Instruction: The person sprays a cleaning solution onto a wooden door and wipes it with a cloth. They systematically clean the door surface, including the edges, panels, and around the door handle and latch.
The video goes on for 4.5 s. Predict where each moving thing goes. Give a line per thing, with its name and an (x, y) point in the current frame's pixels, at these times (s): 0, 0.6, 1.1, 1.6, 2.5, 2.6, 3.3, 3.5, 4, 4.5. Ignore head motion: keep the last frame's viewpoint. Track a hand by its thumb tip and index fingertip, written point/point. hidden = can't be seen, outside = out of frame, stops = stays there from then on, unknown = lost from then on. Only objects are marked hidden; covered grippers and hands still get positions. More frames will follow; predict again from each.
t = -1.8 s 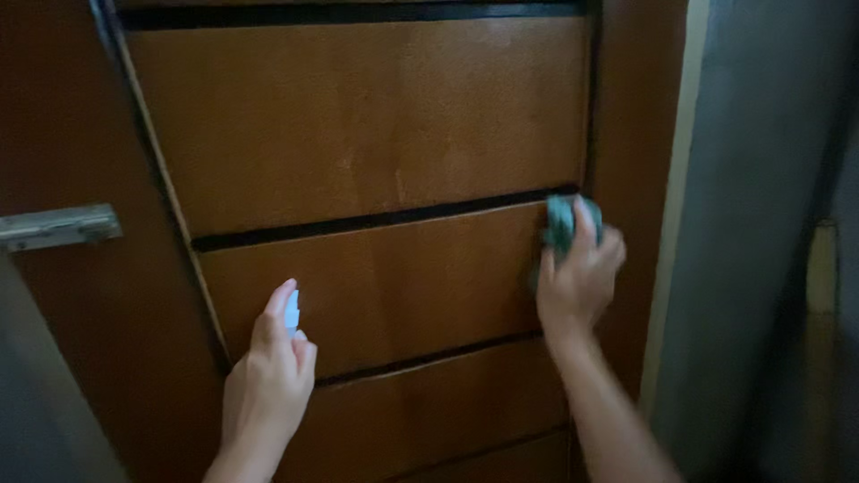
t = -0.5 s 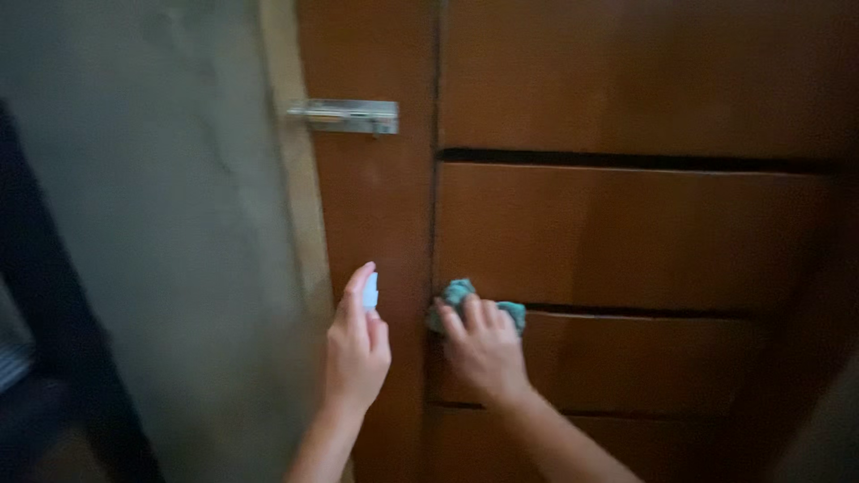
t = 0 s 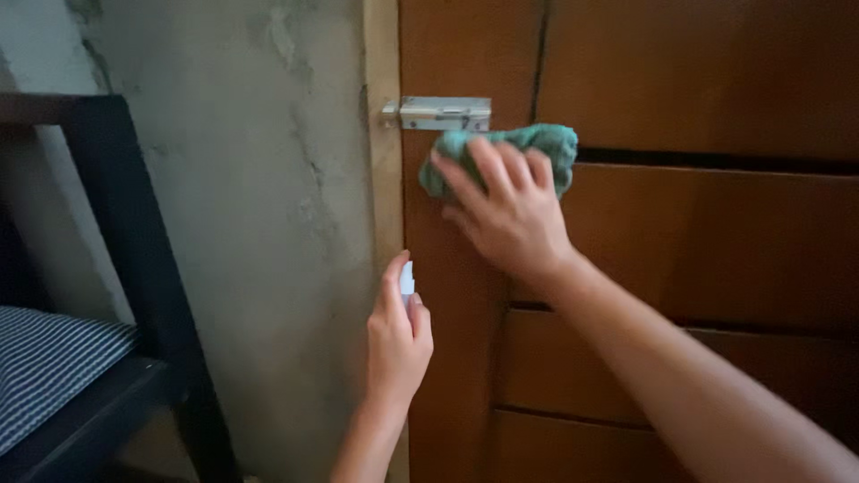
small spray bottle with white nozzle: (407, 284) (390, 315) (391, 337) (406, 359) (412, 393) (413, 391) (412, 417) (415, 442) (409, 453) outside
teal cleaning cloth: (499, 158) (476, 261) (463, 409) (484, 367) (469, 339) (467, 341) (457, 461) (469, 467) (458, 460) outside
left hand: (416, 296)/(402, 252) (395, 333)/(386, 286) (389, 357)/(388, 305) (411, 373)/(402, 329) (418, 399)/(410, 366) (420, 399)/(413, 367) (413, 426)/(417, 393) (415, 447)/(416, 408) (398, 472)/(407, 426) outside/(432, 473)
right hand: (453, 214)/(439, 163) (469, 298)/(429, 280) (461, 461)/(421, 428) (470, 385)/(442, 361) (455, 355)/(431, 332) (453, 357)/(429, 334) outside/(414, 473) outside outside/(427, 469) outside

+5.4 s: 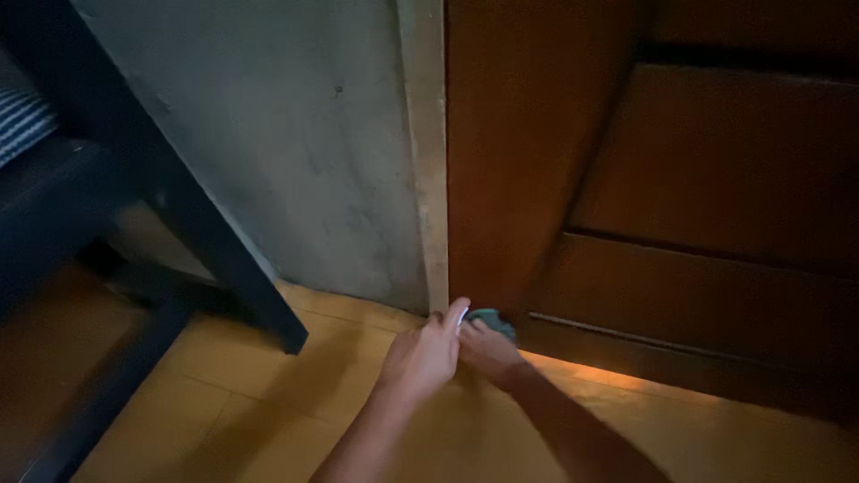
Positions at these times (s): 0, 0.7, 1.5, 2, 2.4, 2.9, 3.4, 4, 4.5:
small spray bottle with white nozzle: (460, 319) (475, 309) (505, 302) (515, 317) (560, 329) (563, 338) (583, 343) (576, 343) (600, 326)
teal cleaning cloth: (489, 323) (553, 334) (624, 355) (579, 344) (724, 384) (783, 398) (631, 377) (811, 428) (832, 361)
left hand: (455, 335)/(460, 301) (472, 326)/(473, 288) (501, 315)/(505, 274) (512, 331)/(516, 294) (555, 344)/(564, 307) (558, 353)/(563, 318) (579, 358)/(583, 323) (573, 353)/(581, 323) (597, 338)/(599, 307)
right hand: (464, 357)/(453, 338) (531, 377)/(520, 362) (628, 373)/(612, 339) (576, 359)/(564, 329) (713, 399)/(724, 367) (754, 389)/(760, 387) (655, 372)/(642, 372) (845, 422)/(831, 408) (858, 362)/outside

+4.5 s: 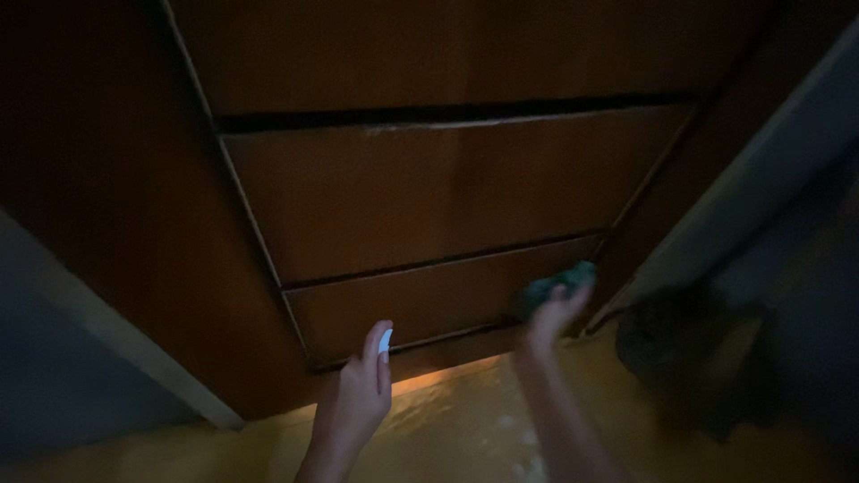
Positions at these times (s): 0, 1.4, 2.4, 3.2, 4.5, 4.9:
small spray bottle with white nozzle: (384, 345) (302, 336) (271, 333) (256, 315) (325, 211) (418, 217)
teal cleaning cloth: (553, 288) (504, 265) (381, 291) (372, 278) (452, 137) (588, 150)
left hand: (383, 358)/(379, 325) (307, 348)/(295, 307) (279, 348)/(258, 302) (267, 328)/(243, 280) (332, 214)/(315, 156) (422, 222)/(415, 167)
right hand: (564, 283)/(583, 269) (480, 295)/(490, 259) (386, 332)/(346, 313) (364, 318)/(323, 303) (459, 166)/(409, 128) (600, 165)/(585, 117)

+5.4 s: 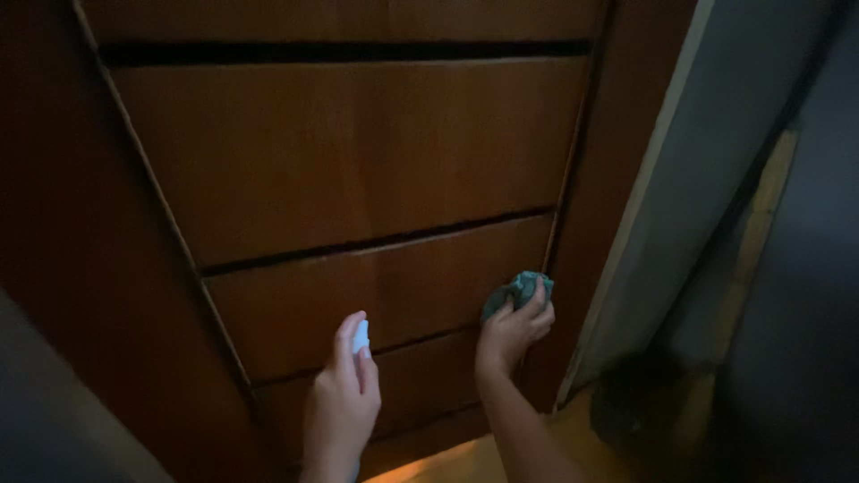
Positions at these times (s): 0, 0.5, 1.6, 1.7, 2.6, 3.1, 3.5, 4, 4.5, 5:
small spray bottle with white nozzle: (361, 341) (356, 347) (318, 390) (308, 393) (225, 419) (162, 401) (127, 395) (174, 342) (184, 285) (152, 272)
teal cleaning cloth: (521, 294) (436, 331) (494, 384) (471, 393) (298, 480) (251, 394) (236, 359) (323, 294) (279, 193) (269, 191)
left hand: (365, 347)/(357, 304) (361, 356)/(352, 320) (322, 398)/(313, 361) (312, 402)/(303, 367) (230, 428)/(217, 391) (173, 407)/(149, 370) (139, 399)/(110, 361) (185, 348)/(156, 306) (194, 302)/(169, 247) (163, 286)/(130, 231)
right hand: (510, 300)/(541, 279) (438, 335)/(469, 324) (493, 394)/(511, 377) (471, 407)/(483, 387) outside/(298, 465) (252, 425)/(242, 384) (252, 417)/(193, 396) (341, 324)/(286, 313) (314, 202)/(244, 184) (298, 232)/(234, 209)

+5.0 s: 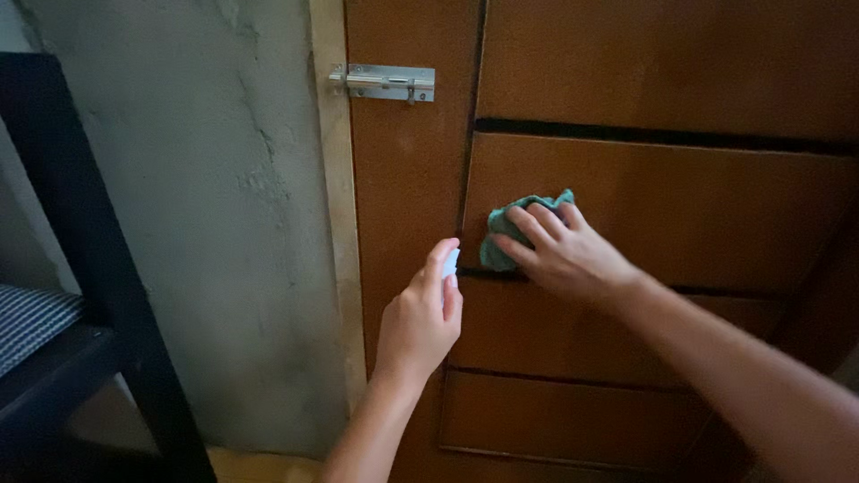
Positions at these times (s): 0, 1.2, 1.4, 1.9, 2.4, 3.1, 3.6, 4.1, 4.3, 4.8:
small spray bottle with white nozzle: (450, 267) (413, 136) (393, 92) (372, 26) outside outside outside outside outside outside
teal cleaning cloth: (521, 228) (505, 199) (511, 133) outside outside outside outside outside outside outside
left hand: (451, 279)/(448, 236) (415, 155)/(415, 101) (397, 113)/(393, 50) (376, 50)/outside outside outside outside outside outside outside
right hand: (527, 264)/(495, 235) (540, 245)/(483, 223) (541, 157)/(487, 152) outside outside outside outside outside outside outside

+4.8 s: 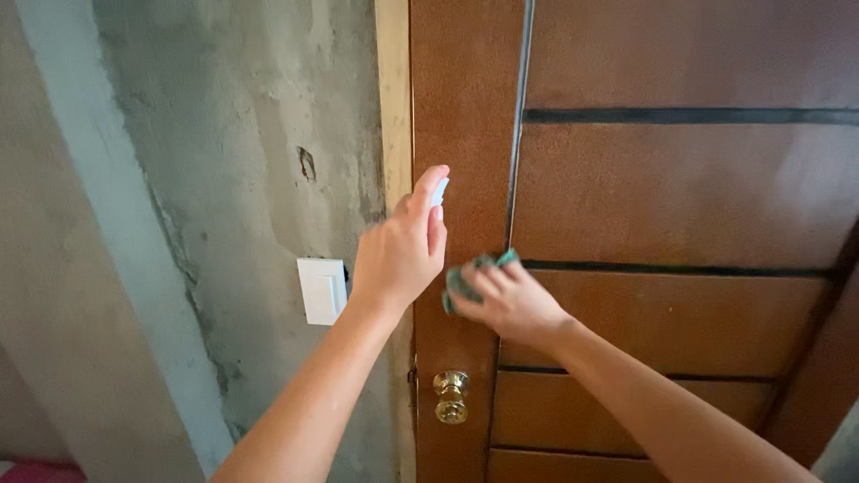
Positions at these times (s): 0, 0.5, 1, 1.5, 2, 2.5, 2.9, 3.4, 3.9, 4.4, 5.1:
small spray bottle with white nozzle: (439, 195) (436, 153) (458, 134) (585, 110) (654, 96) (662, 107) (567, 117) (534, 79) (542, 80) (536, 99) (659, 160)
teal cleaning cloth: (472, 280) (488, 124) (576, 205) (640, 135) (822, 111) outside (807, 133) (559, 119) (561, 250) (581, 245) (683, 256)
left hand: (435, 212)/(439, 168) (435, 175)/(439, 126) (458, 152)/(459, 103) (580, 129)/(591, 77) (661, 104)/(662, 64) (665, 114)/(662, 82) (566, 126)/(565, 99) (535, 89)/(537, 48) (540, 95)/(541, 56) (539, 108)/(535, 72) (662, 171)/(662, 135)
right hand: (487, 307)/(450, 291) (481, 152)/(473, 118) (584, 223)/(569, 204) (632, 158)/(653, 130) (808, 127)/(836, 110) outside (797, 134)/(818, 136) (553, 136)/(567, 109) (552, 276)/(552, 253) (575, 274)/(566, 247) (680, 279)/(687, 254)

